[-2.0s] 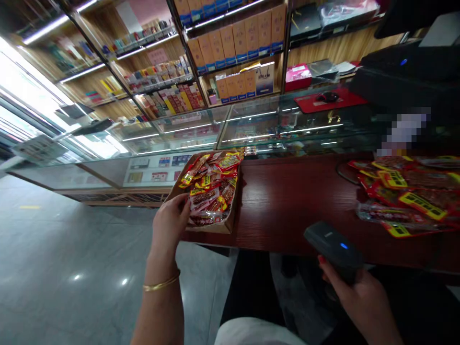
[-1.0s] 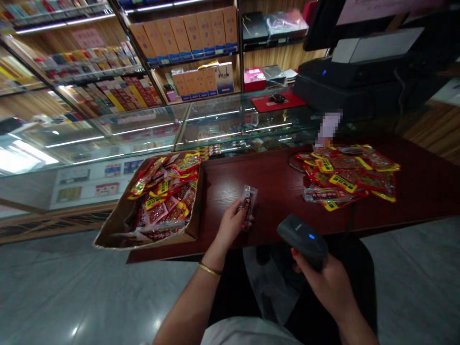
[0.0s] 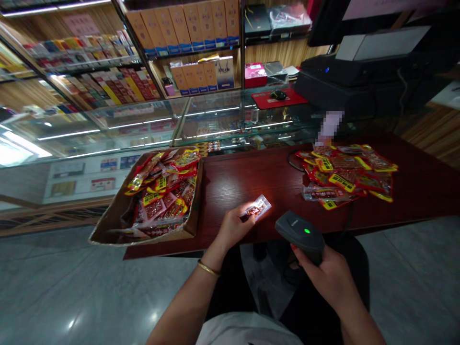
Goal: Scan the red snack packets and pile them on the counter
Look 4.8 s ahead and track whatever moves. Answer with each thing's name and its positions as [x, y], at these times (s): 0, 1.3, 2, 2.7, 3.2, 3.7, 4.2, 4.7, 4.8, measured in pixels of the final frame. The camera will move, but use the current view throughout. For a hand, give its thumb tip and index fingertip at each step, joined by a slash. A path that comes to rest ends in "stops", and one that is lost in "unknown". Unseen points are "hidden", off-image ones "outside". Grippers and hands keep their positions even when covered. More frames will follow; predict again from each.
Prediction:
dark gray handheld barcode scanner: [300, 235] [299, 237] [298, 240] [303, 240] [304, 240] [310, 240] [298, 242] stops
small red snack packet: hidden hidden [167, 204] [169, 201] [212, 203] [249, 204] [247, 211] stops
left hand: [255, 216]/[258, 204] [161, 208]/[162, 199] [167, 214]/[160, 205] [147, 196]/[143, 203] unknown
right hand: [297, 247]/[296, 245] [291, 251]/[295, 253] [289, 255]/[291, 252] [294, 255]/[295, 253] [295, 256]/[295, 253] [302, 253]/[302, 250] [298, 256]/[295, 254] [299, 259]/[294, 253] [299, 258]/[294, 250]

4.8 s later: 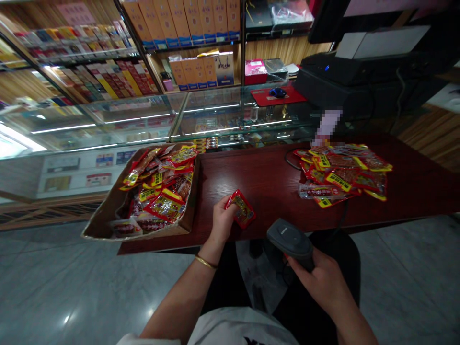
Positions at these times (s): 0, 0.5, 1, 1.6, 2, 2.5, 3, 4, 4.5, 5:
dark gray handheld barcode scanner: [290, 241] [311, 239] [308, 238] [289, 242] [298, 238] [293, 237] [293, 235] [290, 232] [301, 232] [319, 236]
small red snack packet: [241, 209] [302, 160] hidden hidden hidden hidden hidden hidden hidden hidden
small red snack packet: [165, 207] [165, 207] [165, 207] [164, 208] [233, 198] [244, 192] [240, 190] [242, 191] [256, 188] [313, 155]
left hand: [237, 206]/[238, 201] [299, 163]/[295, 161] [243, 190]/[246, 183] [156, 209]/[148, 214] [223, 192]/[221, 189] [242, 191]/[243, 188] [239, 188]/[237, 184] [240, 189]/[241, 186] [252, 181]/[253, 178] [325, 156]/[322, 154]
right hand: [291, 255]/[286, 247] [307, 249]/[301, 247] [299, 251]/[299, 253] [284, 258]/[285, 254] [290, 254]/[291, 248] [287, 250]/[286, 247] [287, 247]/[287, 246] [285, 244]/[286, 242] [297, 242]/[293, 236] [310, 244]/[306, 242]

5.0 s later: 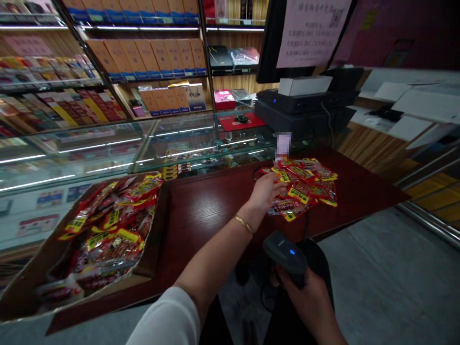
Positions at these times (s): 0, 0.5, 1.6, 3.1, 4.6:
dark gray handheld barcode scanner: [286, 256] [262, 257] [268, 260] [251, 268] [247, 247]
yellow-ended spicy strip packet: hidden [106, 255] [207, 246] [200, 235] [291, 179]
yellow-ended spicy strip packet: hidden hidden [116, 250] [116, 250] [101, 255]
left hand: [279, 177]/[277, 175] [89, 256]/[92, 247] [203, 247]/[208, 248] [196, 240]/[199, 227] [99, 260]/[110, 248]
right hand: [278, 267]/[277, 264] [254, 276]/[261, 273] [261, 281]/[264, 274] [250, 285]/[248, 276] [245, 262]/[248, 259]

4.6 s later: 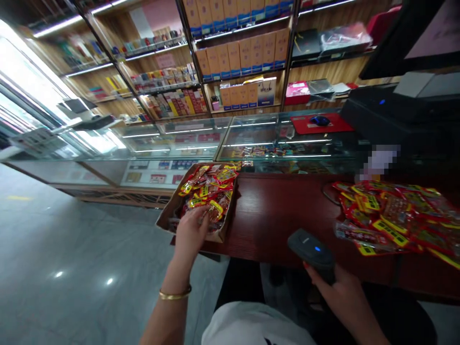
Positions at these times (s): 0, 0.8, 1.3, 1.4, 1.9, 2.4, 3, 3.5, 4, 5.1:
dark gray handheld barcode scanner: [312, 253] [320, 253] [324, 256] [322, 256] [310, 256] [312, 260] [314, 260] [343, 268] [343, 267] [318, 256]
yellow-ended spicy strip packet: [208, 210] [233, 207] [256, 229] [256, 230] [261, 238] [275, 240] [270, 231] [319, 216] hidden hidden
left hand: [210, 213]/[213, 208] [223, 195]/[225, 198] [262, 224]/[264, 214] [264, 226]/[265, 216] [266, 229]/[274, 222] [271, 253]/[270, 225] [267, 240]/[276, 228] [322, 219]/[326, 206] [337, 207]/[341, 198] [204, 203]/[202, 208]
right hand: [309, 265]/[310, 264] [316, 264]/[315, 263] [320, 269]/[318, 265] [319, 269]/[316, 263] [310, 268]/[304, 256] [312, 271]/[307, 260] [315, 272]/[309, 262] [339, 278]/[333, 272] [341, 281]/[338, 278] [315, 268]/[314, 264]

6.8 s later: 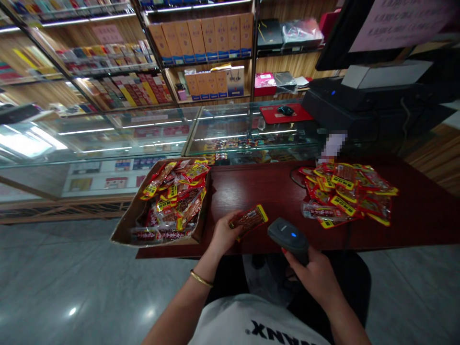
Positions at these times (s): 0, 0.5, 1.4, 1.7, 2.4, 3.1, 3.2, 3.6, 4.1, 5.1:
dark gray handheld barcode scanner: [289, 239] [292, 241] [329, 249] [308, 242] [294, 243] [284, 252] [283, 252] [285, 249] [302, 250] [284, 247]
yellow-ended spicy strip packet: [249, 219] [247, 217] [329, 170] hidden hidden hidden hidden hidden hidden hidden
yellow-ended spicy strip packet: [191, 209] [191, 209] [191, 209] [191, 209] [185, 196] [248, 214] [247, 215] [246, 214] [302, 177] [287, 179]
left hand: [242, 229]/[244, 212] [238, 226]/[240, 208] [335, 176]/[331, 166] [262, 198]/[265, 192] [182, 208]/[184, 202] [246, 217]/[251, 209] [246, 218]/[252, 210] [246, 213]/[248, 205] [301, 181]/[302, 177] [190, 214]/[184, 197]
right hand: [288, 250]/[285, 243] [290, 253]/[288, 251] [321, 259]/[318, 255] [303, 254]/[302, 251] [288, 256]/[289, 250] [285, 264]/[279, 251] [285, 264]/[279, 250] [287, 262]/[281, 250] [300, 263]/[297, 257] [283, 260]/[282, 255]

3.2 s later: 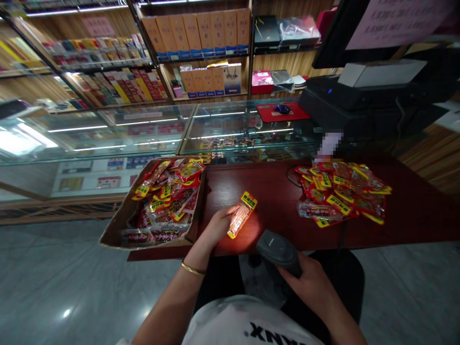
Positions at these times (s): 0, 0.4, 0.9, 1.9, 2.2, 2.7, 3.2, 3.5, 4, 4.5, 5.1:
dark gray handheld barcode scanner: [279, 252] [281, 249] [298, 250] [279, 247] [279, 248] [286, 248] [283, 247] [282, 247] [279, 254] [282, 250] [294, 253]
yellow-ended spicy strip packet: [242, 215] [241, 214] [298, 176] [283, 178] stops
small clear packet with dark red snack: hidden hidden hidden [181, 204] [178, 207] [232, 210] [225, 213] [232, 203] [237, 207] [238, 206] [294, 184]
left hand: [241, 218]/[247, 210] [242, 213]/[244, 205] [297, 180]/[298, 176] [185, 214]/[178, 197] [186, 214]/[183, 204] [228, 222]/[230, 209] [228, 217]/[229, 218] [233, 207]/[236, 203] [232, 202]/[241, 205] [235, 206]/[240, 205] [283, 188]/[284, 181]
right hand: [281, 265]/[274, 250] [283, 262]/[277, 250] [295, 263]/[293, 257] [278, 261]/[277, 255] [278, 261]/[276, 253] [284, 261]/[283, 257] [281, 260]/[281, 256] [281, 259]/[278, 253] [279, 268]/[275, 262] [282, 263]/[278, 259] [291, 266]/[291, 267]

